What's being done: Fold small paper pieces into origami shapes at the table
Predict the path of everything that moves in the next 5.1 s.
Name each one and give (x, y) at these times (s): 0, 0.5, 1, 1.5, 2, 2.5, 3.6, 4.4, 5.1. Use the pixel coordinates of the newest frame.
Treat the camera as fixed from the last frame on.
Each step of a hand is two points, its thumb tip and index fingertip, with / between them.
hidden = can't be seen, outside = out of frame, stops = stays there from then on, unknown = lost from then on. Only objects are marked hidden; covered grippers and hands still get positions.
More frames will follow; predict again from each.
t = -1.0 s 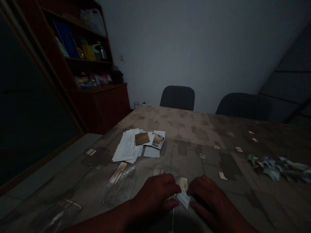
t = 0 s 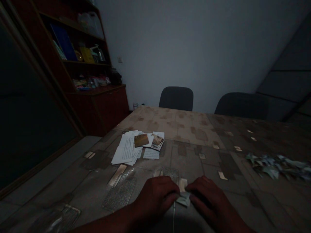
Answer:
small folded white printed paper: (184, 200) (185, 199) (187, 193) (187, 198) (187, 206) (186, 203) (186, 199) (186, 207) (184, 203)
left hand: (176, 194)/(179, 198) (179, 195)/(180, 198) (182, 189)/(182, 189) (180, 200)/(180, 198) (176, 204)/(184, 198) (173, 196)/(181, 202) (182, 196)/(177, 183) (183, 202)/(177, 208) (183, 210)/(180, 209)
right hand: (192, 196)/(187, 194) (190, 196)/(189, 203) (190, 191)/(192, 201) (191, 192)/(192, 199) (195, 198)/(192, 203) (195, 192)/(189, 185) (191, 193)/(190, 188) (190, 195)/(185, 196) (190, 210)/(188, 215)

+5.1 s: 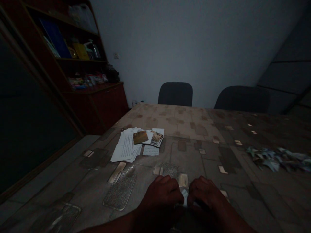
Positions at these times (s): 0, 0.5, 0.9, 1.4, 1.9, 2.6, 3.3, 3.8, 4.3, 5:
left hand: (183, 205)/(181, 204) (183, 205)/(182, 205) (179, 201)/(180, 203) (177, 200)/(180, 202) (178, 199)/(180, 202) (178, 202)/(179, 201) (176, 200)/(178, 201) (178, 202)/(181, 198) (178, 200)/(184, 195) (180, 204)/(175, 208)
right hand: (191, 204)/(189, 209) (190, 202)/(190, 208) (192, 199)/(190, 204) (194, 198)/(191, 202) (192, 199)/(191, 204) (194, 199)/(190, 201) (194, 195)/(197, 200) (194, 198)/(194, 199) (192, 197)/(193, 198) (191, 196)/(193, 197)

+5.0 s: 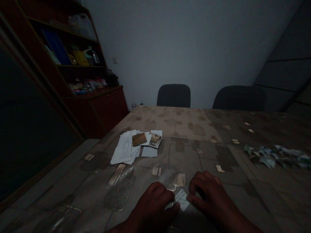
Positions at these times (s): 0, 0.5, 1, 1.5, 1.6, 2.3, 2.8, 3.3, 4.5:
small folded white printed paper: (181, 199) (181, 199) (182, 199) (182, 199) (182, 199) (183, 199) (182, 200) (181, 199) (177, 205)
left hand: (178, 203)/(174, 207) (174, 205)/(175, 212) (175, 205)/(176, 210) (174, 205)/(176, 211) (175, 207)/(178, 209) (178, 205)/(177, 209) (180, 206)/(179, 207) (173, 198)/(174, 203) (170, 201)/(174, 202)
right hand: (190, 196)/(192, 196) (187, 200)/(188, 202) (191, 202)/(188, 207) (191, 201)/(189, 202) (189, 200)/(188, 201) (193, 199)/(187, 196) (193, 198)/(190, 197) (191, 198)/(182, 191) (186, 201)/(184, 206)

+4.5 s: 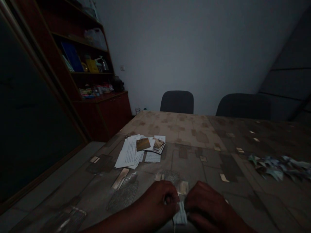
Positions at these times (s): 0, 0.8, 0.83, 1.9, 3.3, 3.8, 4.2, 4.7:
small folded white printed paper: (180, 214) (179, 212) (179, 212) (178, 212) (179, 213) (178, 213) (177, 210) (176, 198)
left hand: (173, 210)/(177, 211) (175, 215)/(177, 217) (174, 217)/(178, 217) (170, 223)/(181, 214) (173, 228)/(176, 209) (174, 230)/(172, 214) (175, 228)/(170, 215) (164, 210)/(173, 195)
right hand: (190, 211)/(187, 215) (182, 208)/(186, 215) (183, 208)/(187, 216) (189, 212)/(184, 213) (185, 209)/(184, 206) (184, 206)/(183, 205) (183, 210)/(179, 203) (182, 200)/(186, 204)

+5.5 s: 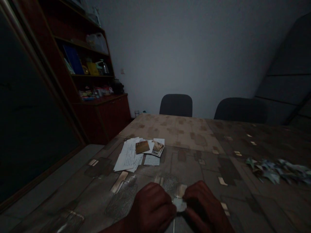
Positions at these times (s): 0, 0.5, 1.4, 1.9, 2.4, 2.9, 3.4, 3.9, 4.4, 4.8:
small folded white printed paper: (179, 205) (181, 212) stops
left hand: (175, 211)/(176, 214) (177, 222)/(179, 224) (176, 224)/(181, 217) (176, 222)/(180, 217) (177, 227)/(184, 223) (180, 224)/(180, 219) (179, 223)/(180, 218) (177, 229)/(180, 225) (178, 227)/(180, 223) (179, 223)/(178, 220)
right hand: (185, 204)/(185, 206) (184, 211)/(188, 218) (188, 213)/(186, 214) (188, 211)/(187, 213) (188, 212)/(186, 213) (189, 212)/(186, 212) (188, 216)/(182, 206) (192, 208)/(185, 206) (188, 211)/(188, 210) (192, 213)/(190, 213)

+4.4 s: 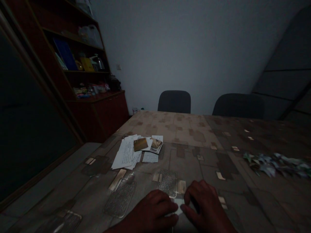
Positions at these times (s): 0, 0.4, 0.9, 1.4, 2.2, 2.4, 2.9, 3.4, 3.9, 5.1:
left hand: (177, 222)/(178, 218) (178, 218)/(177, 215) (174, 211)/(177, 215) (175, 208)/(173, 212) (182, 212)/(176, 215) (181, 211)/(176, 214) (178, 211)/(177, 214) (178, 213)/(178, 211) (178, 213)/(177, 211) (175, 204)/(176, 206)
right hand: (186, 206)/(186, 205) (191, 207)/(189, 207) (182, 199)/(178, 201) (184, 200)/(180, 201) (184, 205)/(182, 208) (186, 207)/(186, 212) (188, 218)/(185, 215) (188, 215)/(184, 215) (189, 208)/(187, 212) (191, 208)/(186, 209)

